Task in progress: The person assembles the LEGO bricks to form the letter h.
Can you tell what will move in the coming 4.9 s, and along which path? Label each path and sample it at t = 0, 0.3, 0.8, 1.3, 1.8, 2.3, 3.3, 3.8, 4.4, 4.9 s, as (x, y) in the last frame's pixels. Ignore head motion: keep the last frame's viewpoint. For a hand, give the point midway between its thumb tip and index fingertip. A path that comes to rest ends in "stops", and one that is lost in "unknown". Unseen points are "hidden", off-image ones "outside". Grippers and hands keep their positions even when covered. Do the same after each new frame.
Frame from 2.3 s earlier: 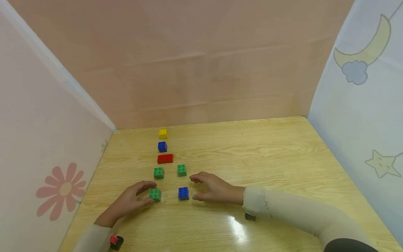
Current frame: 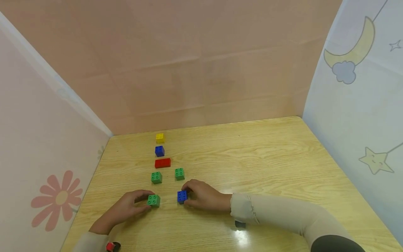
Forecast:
green square LEGO brick: (154, 201) (155, 202) (156, 201) (159, 199) (161, 198) (163, 197) (163, 199) stops
blue square LEGO brick: (182, 197) (183, 197) (182, 195) (178, 190) (173, 187) (171, 188) (168, 191) (165, 192) stops
left hand: (154, 204) (155, 204) (157, 204) (160, 201) (162, 201) stops
right hand: (185, 200) (186, 200) (184, 198) (180, 192) (175, 189) (173, 191) (170, 195) (167, 195) stops

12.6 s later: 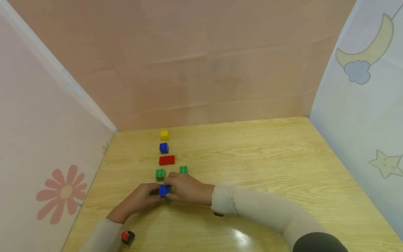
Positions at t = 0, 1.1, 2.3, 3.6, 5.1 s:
green square LEGO brick: (167, 199) (168, 199) (169, 199) (150, 193) (144, 190)
blue square LEGO brick: (164, 190) (165, 191) (166, 192) (146, 188) (137, 182)
left hand: (169, 199) (169, 199) (168, 200) (148, 195) (139, 169)
right hand: (166, 195) (167, 195) (170, 190) (185, 172) (188, 172)

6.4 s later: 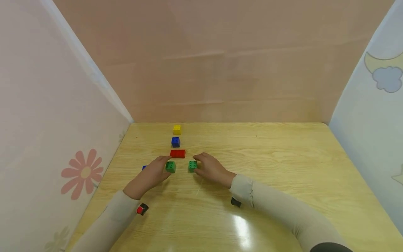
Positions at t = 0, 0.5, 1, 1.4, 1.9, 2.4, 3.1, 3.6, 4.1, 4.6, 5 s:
green square LEGO brick: (171, 167) (171, 167) (171, 168) (171, 170) (177, 174) (181, 177) (182, 178) (184, 179) (186, 181) stops
green square LEGO brick: (193, 166) (193, 166) (193, 167) (193, 167) (192, 167) (191, 167) (188, 168) (188, 169) (185, 172) (183, 174) (184, 176)
left hand: (172, 167) (171, 168) (170, 169) (170, 171) (178, 175) (183, 177) (183, 181) (185, 180) (186, 180) (187, 182) (189, 183)
right hand: (196, 166) (196, 166) (197, 167) (197, 168) (196, 168) (195, 169) (192, 170) (191, 171) (188, 174) (186, 177) (187, 179)

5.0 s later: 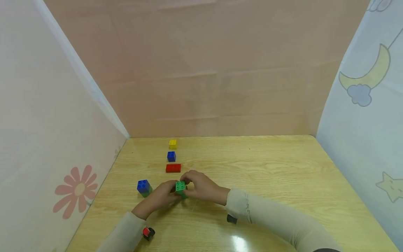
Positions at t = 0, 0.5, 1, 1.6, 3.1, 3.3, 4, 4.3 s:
green square LEGO brick: (183, 195) (183, 195) (183, 196) (184, 196) (185, 196) (186, 195) (195, 194) (195, 194)
green square LEGO brick: (180, 187) (180, 188) (181, 188) (182, 188) (183, 188) (185, 188) (193, 186) (193, 187)
left hand: (185, 195) (185, 194) (185, 194) (186, 194) (186, 195) (188, 195) (196, 194) (197, 194)
right hand: (183, 190) (183, 191) (184, 192) (185, 191) (186, 191) (187, 191) (196, 189) (196, 189)

